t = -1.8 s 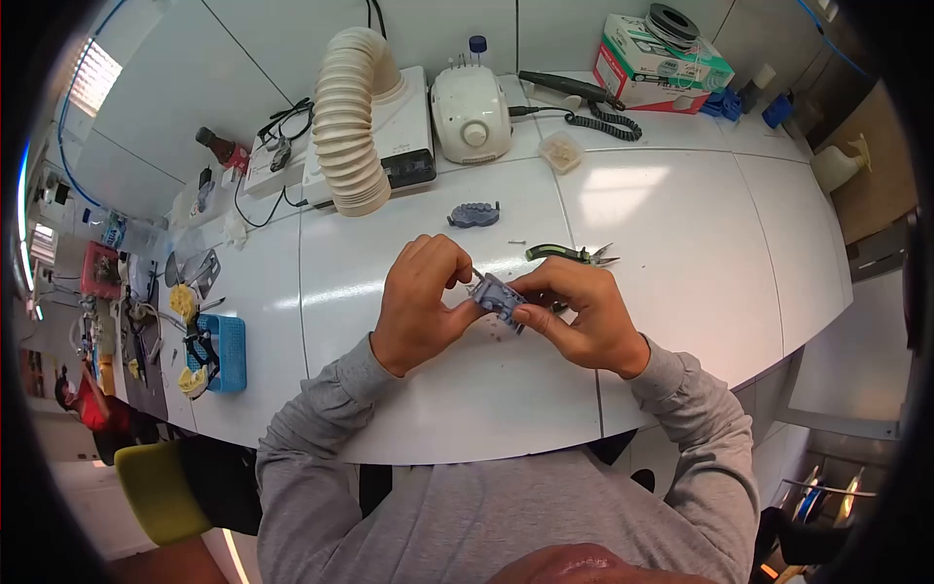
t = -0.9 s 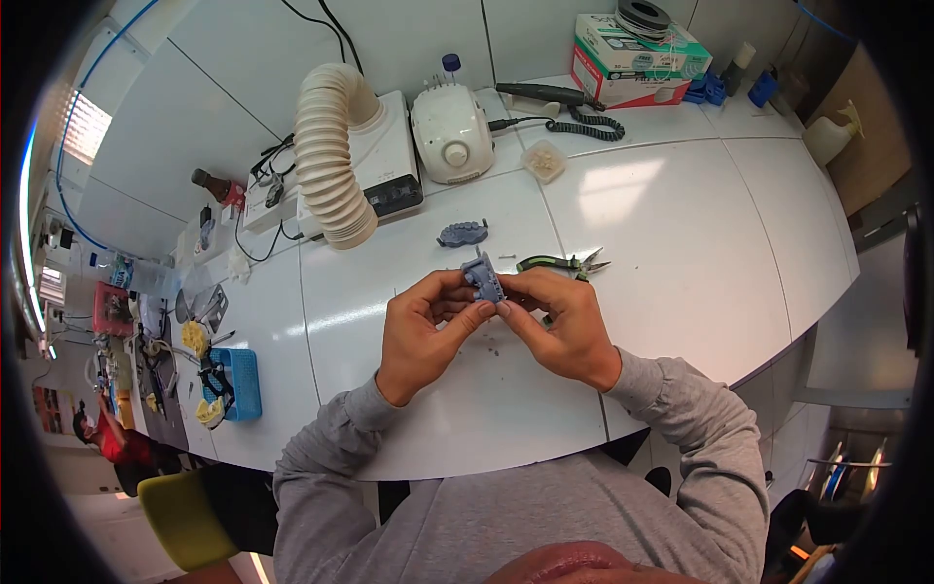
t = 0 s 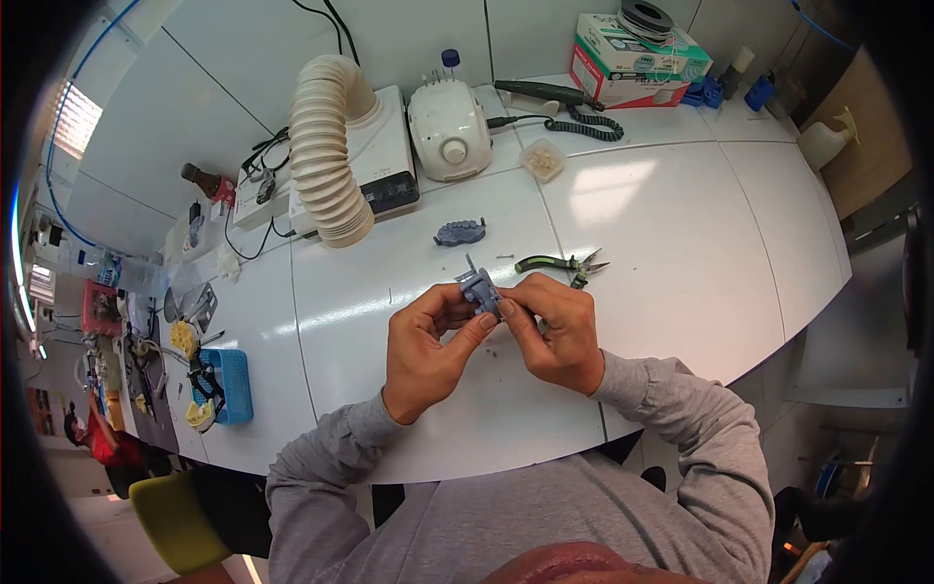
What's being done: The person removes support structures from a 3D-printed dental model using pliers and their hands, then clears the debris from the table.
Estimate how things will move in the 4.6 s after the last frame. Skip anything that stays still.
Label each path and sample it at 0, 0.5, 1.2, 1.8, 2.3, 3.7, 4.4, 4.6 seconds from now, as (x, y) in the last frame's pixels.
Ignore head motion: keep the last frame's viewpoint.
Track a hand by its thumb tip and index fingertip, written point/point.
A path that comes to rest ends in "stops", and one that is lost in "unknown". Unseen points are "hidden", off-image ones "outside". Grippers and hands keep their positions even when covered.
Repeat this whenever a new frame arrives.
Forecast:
left hand: (492, 319)/(487, 295) (486, 316)/(483, 291) (480, 312)/(467, 289) (480, 317)/(470, 293) (478, 317)/(469, 294) (476, 307)/(465, 286) (479, 310)/(474, 292) (478, 312)/(474, 294)
right hand: (506, 304)/(498, 288) (503, 304)/(498, 294) (491, 310)/(488, 279) (497, 311)/(492, 293) (499, 308)/(494, 294) (503, 312)/(495, 287) (501, 321)/(500, 305) (504, 320)/(507, 313)

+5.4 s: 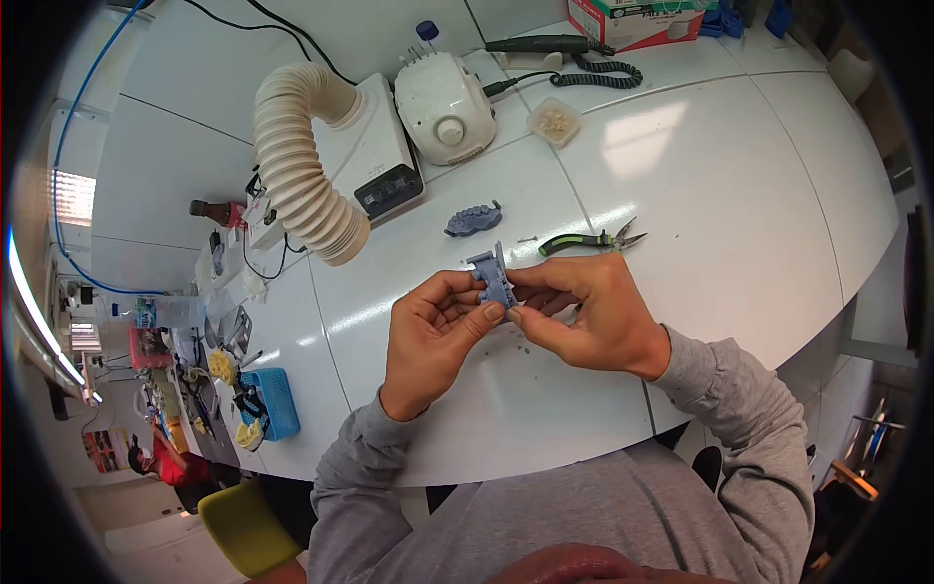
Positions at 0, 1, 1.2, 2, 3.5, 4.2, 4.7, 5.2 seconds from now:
left hand: (496, 308)/(491, 283) (511, 321)/(500, 292) (509, 320)/(500, 295) (513, 326)/(504, 300) (511, 324)/(502, 297) (505, 318)/(492, 288) (505, 318)/(495, 291) (508, 320)/(499, 298)
right hand: (526, 311)/(511, 273) (529, 310)/(517, 286) (526, 310)/(514, 288) (528, 318)/(526, 307) (526, 309)/(521, 302) (521, 314)/(508, 286) (519, 321)/(507, 281) (526, 322)/(512, 293)

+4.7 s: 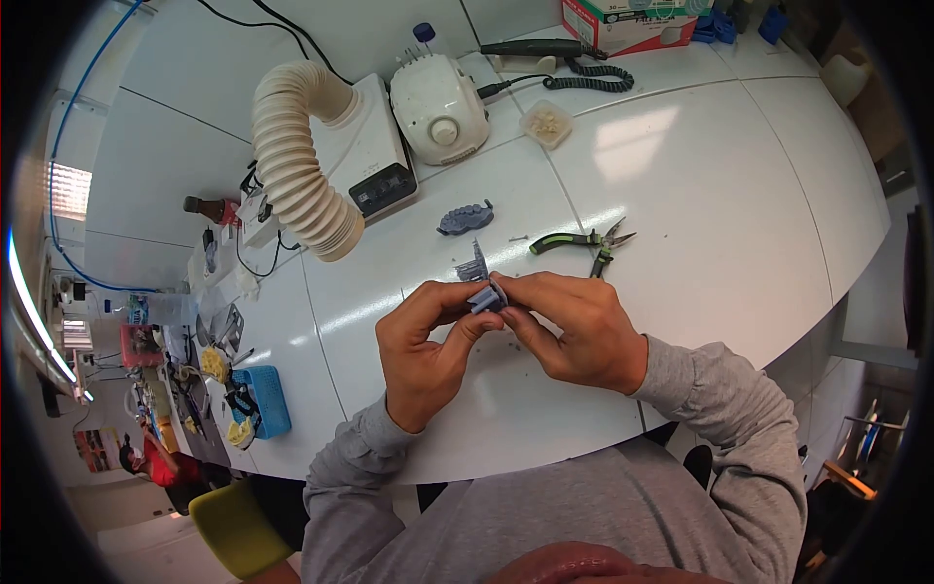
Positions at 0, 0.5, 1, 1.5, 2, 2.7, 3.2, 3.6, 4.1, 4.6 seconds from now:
left hand: (496, 314)/(487, 288) (499, 317)/(491, 294) (495, 318)/(490, 295) (486, 306)/(478, 286) (489, 309)/(482, 288) (473, 295)/(469, 276) (496, 315)/(475, 264) (493, 306)/(468, 257) (491, 299)/(479, 259) (498, 300)/(486, 260)
right hand: (510, 316)/(498, 277) (517, 318)/(503, 289) (520, 319)/(504, 297) (506, 318)/(495, 282) (504, 323)/(498, 286) (505, 319)/(497, 286) (517, 308)/(507, 280) (523, 305)/(510, 286) stops

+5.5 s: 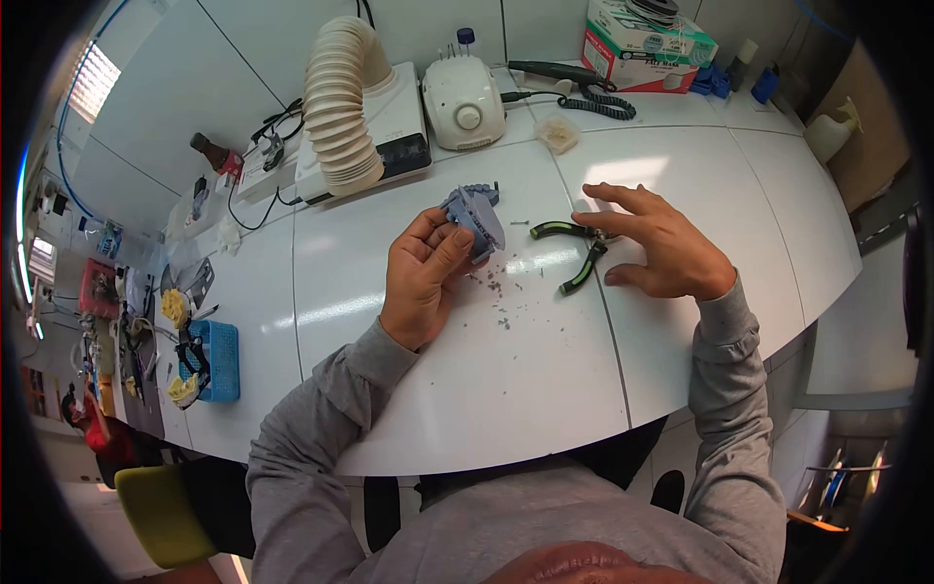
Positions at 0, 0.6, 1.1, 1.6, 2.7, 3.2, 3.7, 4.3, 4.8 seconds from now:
blue-gray 3D-printed dental model with supports: (476, 225) (477, 225) (487, 234) (492, 232) (484, 235) (486, 236) (498, 245) (496, 242) (493, 239)
green and black pliers: (582, 245) (582, 227) (595, 209) (554, 243) (541, 255) (562, 253) (556, 234) (554, 257) (541, 251)
left hand: (459, 229)/(458, 209) (466, 233)/(465, 210) (477, 242)/(470, 219) (488, 242)/(484, 221) (484, 240)/(486, 228) (488, 242)/(488, 228) (498, 252)/(497, 232) stops
right hand: (610, 266)/(576, 210) (578, 267)/(580, 241) (583, 240)/(562, 137) (561, 279)/(559, 174) (536, 283)/(543, 239) (540, 265)/(546, 233) (565, 212)/(570, 190) (552, 301)/(539, 215) (531, 298)/(530, 194)

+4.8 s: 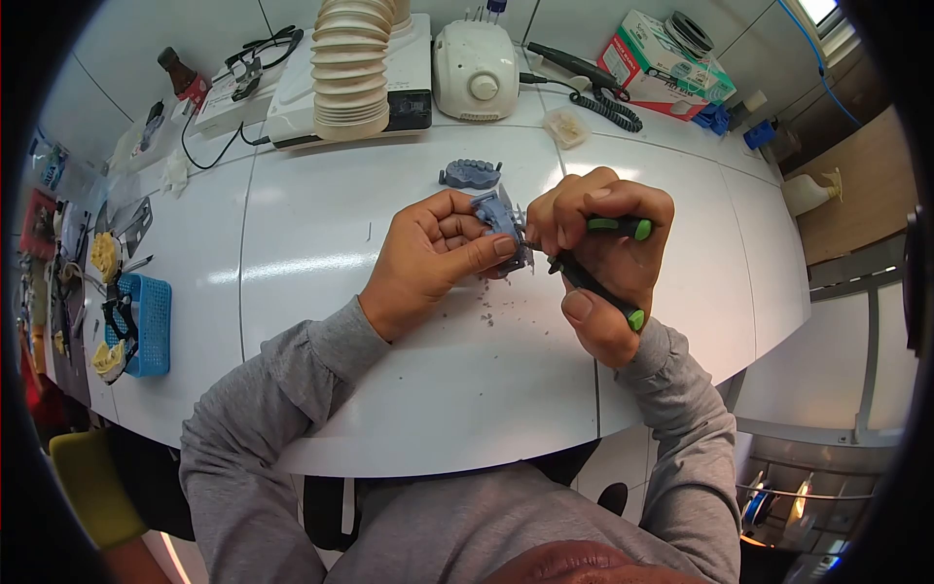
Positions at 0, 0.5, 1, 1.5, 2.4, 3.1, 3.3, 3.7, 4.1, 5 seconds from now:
blue-gray 3D-printed dental model with supports: (502, 228) (500, 227) (502, 230) (515, 240) (515, 240) (506, 239) (509, 242) (519, 248) stops
green and black pliers: (584, 258) (577, 257) (581, 255) (602, 241) (595, 250) (584, 258) (590, 260) (610, 244) (604, 248) (589, 242)
left hand: (507, 243)/(499, 219) (504, 243)/(492, 221) (509, 249)/(491, 222) (522, 264)/(507, 230) (524, 267)/(507, 232) (512, 263)/(496, 229) (517, 267)/(501, 232) (523, 274)/(515, 230) (526, 277)/(513, 237) (518, 281)/(509, 238)
right hand: (568, 310)/(597, 196) (575, 281)/(601, 222) (594, 241)/(605, 212) (639, 194)/(621, 172) (592, 289)/(591, 171) (610, 263)/(598, 224) (629, 237)/(605, 226) (665, 190)/(637, 192) (645, 285)/(616, 156) (605, 272)/(582, 154)

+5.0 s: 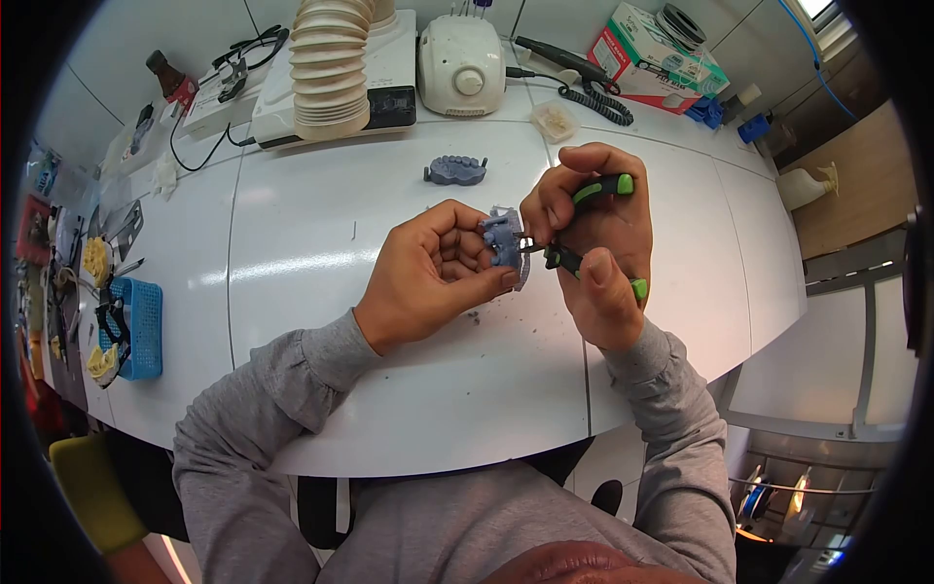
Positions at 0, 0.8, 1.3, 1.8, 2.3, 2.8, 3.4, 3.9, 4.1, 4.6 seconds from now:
blue-gray 3D-printed dental model with supports: (505, 247) (504, 245) (507, 248) (513, 254) (492, 219) (509, 246) (516, 275) (505, 279) (504, 276) (492, 264)
green and black pliers: (572, 238) (578, 249) (583, 254) (605, 236) (575, 236) (595, 216) stops
left hand: (503, 278)/(494, 235) (511, 277)/(494, 235) (513, 280)/(496, 236) (515, 285)/(506, 240) (491, 258)/(478, 210) (498, 277)/(502, 237) (496, 302)/(506, 275) (495, 294)/(503, 272) (496, 283)/(498, 267) (487, 272)/(490, 260)
right hand: (587, 270)/(565, 147) (611, 241)/(588, 194) (614, 208)/(595, 215) (660, 169)/(641, 185) (528, 263)/(556, 189) (547, 280)/(552, 194) (530, 298)/(542, 268) (519, 298)/(528, 274) stops

